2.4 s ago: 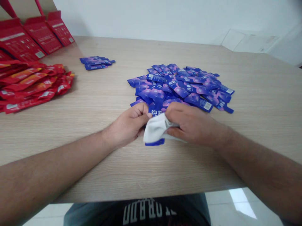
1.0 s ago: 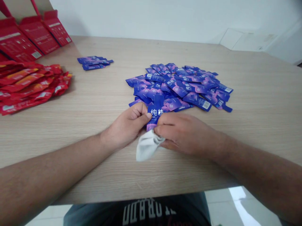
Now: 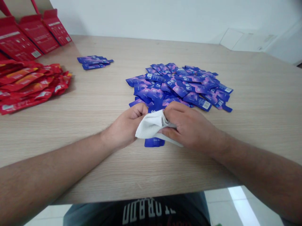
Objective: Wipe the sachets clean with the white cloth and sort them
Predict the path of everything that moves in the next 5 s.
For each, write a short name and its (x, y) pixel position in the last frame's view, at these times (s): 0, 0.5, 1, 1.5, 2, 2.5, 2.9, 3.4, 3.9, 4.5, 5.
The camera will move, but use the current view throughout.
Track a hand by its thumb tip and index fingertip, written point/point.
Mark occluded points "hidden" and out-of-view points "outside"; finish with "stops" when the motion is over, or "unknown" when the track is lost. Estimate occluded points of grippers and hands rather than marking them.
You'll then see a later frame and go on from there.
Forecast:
white cloth: (152, 126) (162, 109) (164, 108) (150, 133) (153, 128) (179, 98) (171, 118) (167, 122) (170, 117) (161, 111) (161, 115)
blue-purple sachet: (155, 139) (156, 133) (156, 132) (155, 116) (154, 142) (155, 123) (137, 123) (143, 126) (155, 125) (154, 129) (153, 132)
left hand: (158, 118)/(147, 119) (158, 120)/(150, 122) (157, 120)/(153, 120) (156, 116)/(146, 118) (156, 118)/(148, 120) (151, 111)/(144, 113) (147, 110)/(145, 117) (154, 113)/(155, 120) (156, 115)/(149, 118) (156, 118)/(148, 120) (155, 118)/(148, 120)
right hand: (158, 133)/(162, 129) (164, 117)/(170, 113) (163, 116)/(170, 112) (159, 135)/(163, 132) (160, 131)/(164, 127) (176, 94)/(174, 88) (170, 118)/(163, 108) (165, 128)/(158, 114) (164, 119)/(161, 110) (164, 117)/(170, 115) (164, 116)/(170, 113)

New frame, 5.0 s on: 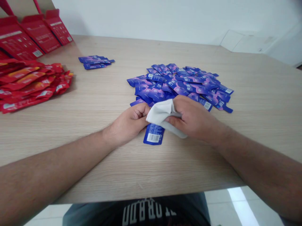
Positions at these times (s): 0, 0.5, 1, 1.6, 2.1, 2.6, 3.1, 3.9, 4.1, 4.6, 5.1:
white cloth: (162, 114) (166, 106) (153, 128) (159, 118) (152, 141) (158, 126) (147, 137) (159, 115) (165, 107) (161, 111) (146, 137)
blue-purple sachet: (154, 131) (155, 126) (156, 113) (151, 130) (153, 116) (150, 114) (156, 114) (154, 135) (155, 130) (154, 131) (157, 114)
left hand: (156, 118)/(149, 120) (156, 118)/(148, 120) (155, 115)/(147, 116) (154, 113)/(146, 115) (152, 112)/(145, 112) (150, 110)/(142, 110) (153, 113)/(147, 117) (159, 120)/(153, 121) (158, 120)/(153, 121) (159, 118)/(150, 118) (157, 117)/(147, 118)
right hand: (164, 116)/(171, 113) (166, 112)/(171, 107) (162, 129)/(165, 126) (163, 126)/(166, 123) (165, 132)/(166, 129) (165, 128)/(167, 125) (160, 135)/(161, 132) (165, 117)/(170, 112) (166, 113)/(172, 109) (163, 119)/(170, 116) (158, 137)/(159, 134)

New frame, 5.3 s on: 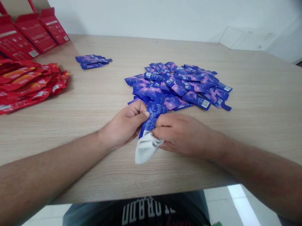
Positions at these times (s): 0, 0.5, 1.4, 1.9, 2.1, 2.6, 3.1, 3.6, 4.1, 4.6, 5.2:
white cloth: (147, 148) (166, 103) (154, 118) (164, 106) (160, 109) (153, 118) (160, 110) (153, 127) stops
blue-purple sachet: (153, 117) (153, 125) (150, 134) (151, 129) (152, 133) (151, 135) (148, 131) (106, 75) (99, 60) (98, 63) (98, 63)
left hand: (153, 114)/(144, 116) (155, 118)/(147, 119) (157, 117)/(145, 118) (155, 116)/(145, 117) (155, 120)/(149, 120) (157, 113)/(146, 116) (153, 115)/(144, 114) (104, 73)/(100, 74) (99, 70)/(99, 69) (130, 93)/(132, 93) (147, 90)/(143, 89)
right hand: (158, 139)/(158, 137) (164, 110)/(171, 106) (158, 126)/(164, 122) (164, 113)/(168, 108) (164, 111)/(170, 107) (157, 127)/(163, 122) (161, 118)/(168, 114) (160, 127)/(164, 126) (160, 129)/(163, 128) (159, 129)/(163, 126) (157, 129)/(160, 125)

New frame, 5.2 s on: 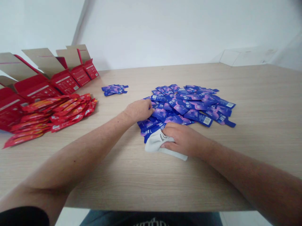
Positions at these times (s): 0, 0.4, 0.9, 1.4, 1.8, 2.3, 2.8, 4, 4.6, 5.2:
white cloth: (157, 142) (157, 142) (157, 143) (167, 144) (159, 131) (154, 146) (161, 132) (158, 138) (155, 149) (154, 149)
blue-purple sachet: (158, 113) (158, 114) (136, 106) (155, 129) (157, 146) (155, 157) (156, 151) (155, 153) (158, 135) (158, 135)
left hand: (153, 110)/(150, 109) (156, 110)/(152, 112) (135, 105)/(131, 107) (153, 129)/(147, 134) (158, 138)/(154, 141) (159, 143)/(153, 143) (158, 142)/(153, 142) (158, 141)/(152, 142) stops
right hand: (162, 145)/(165, 141) (162, 145)/(164, 141) (162, 145)/(164, 141) (167, 149)/(171, 142) (166, 136)/(170, 134) (164, 142)/(167, 140) (165, 139)/(168, 137) (166, 140)/(168, 139) (165, 144)/(167, 143) (165, 146)/(167, 143)

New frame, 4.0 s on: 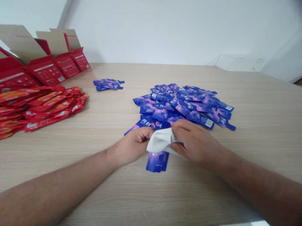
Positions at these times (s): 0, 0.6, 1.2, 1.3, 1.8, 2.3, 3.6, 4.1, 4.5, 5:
white cloth: (161, 141) (157, 154) (156, 154) (158, 148) (163, 136) (161, 140) (159, 145) (156, 164) (154, 170) (161, 140)
blue-purple sachet: (158, 159) (161, 138) (161, 138) (159, 160) (158, 156) (158, 159) (161, 133) (159, 134) (157, 136) (156, 151)
left hand: (161, 145)/(154, 146) (161, 144)/(152, 146) (161, 145)/(152, 146) (161, 144)/(152, 146) (161, 146)/(154, 146) (160, 146)/(153, 147) (161, 134)/(152, 139) (157, 132)/(149, 138) stops
right hand: (170, 144)/(171, 142) (169, 148)/(171, 146) (169, 150)/(170, 147) (169, 149)/(171, 145) (170, 142)/(173, 139) (169, 142)/(174, 139) (167, 151)/(167, 147) (167, 153)/(167, 149) (167, 155)/(165, 153) (167, 147)/(169, 142)

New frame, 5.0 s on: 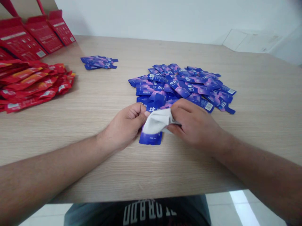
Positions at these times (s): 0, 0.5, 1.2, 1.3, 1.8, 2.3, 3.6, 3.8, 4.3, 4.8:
white cloth: (157, 122) (153, 131) (187, 100) (184, 106) (173, 120) (175, 115) (153, 129) (152, 129) (155, 124) (151, 126)
blue-purple sachet: (151, 132) (157, 116) (152, 123) (148, 122) (150, 126) hidden (157, 114) (157, 114) (147, 137) (147, 138)
left hand: (153, 113)/(145, 120) (156, 118)/(147, 124) (151, 113)/(148, 116) (150, 113)/(149, 117) (156, 114)/(158, 120) unknown
right hand: (163, 129)/(165, 124) (163, 131)/(165, 127) (185, 94)/(179, 93) (183, 102)/(175, 98) (169, 125)/(162, 113) (169, 113)/(170, 107) (162, 130)/(167, 127) (161, 129)/(167, 126) (161, 129)/(165, 126) (158, 132)/(162, 127)

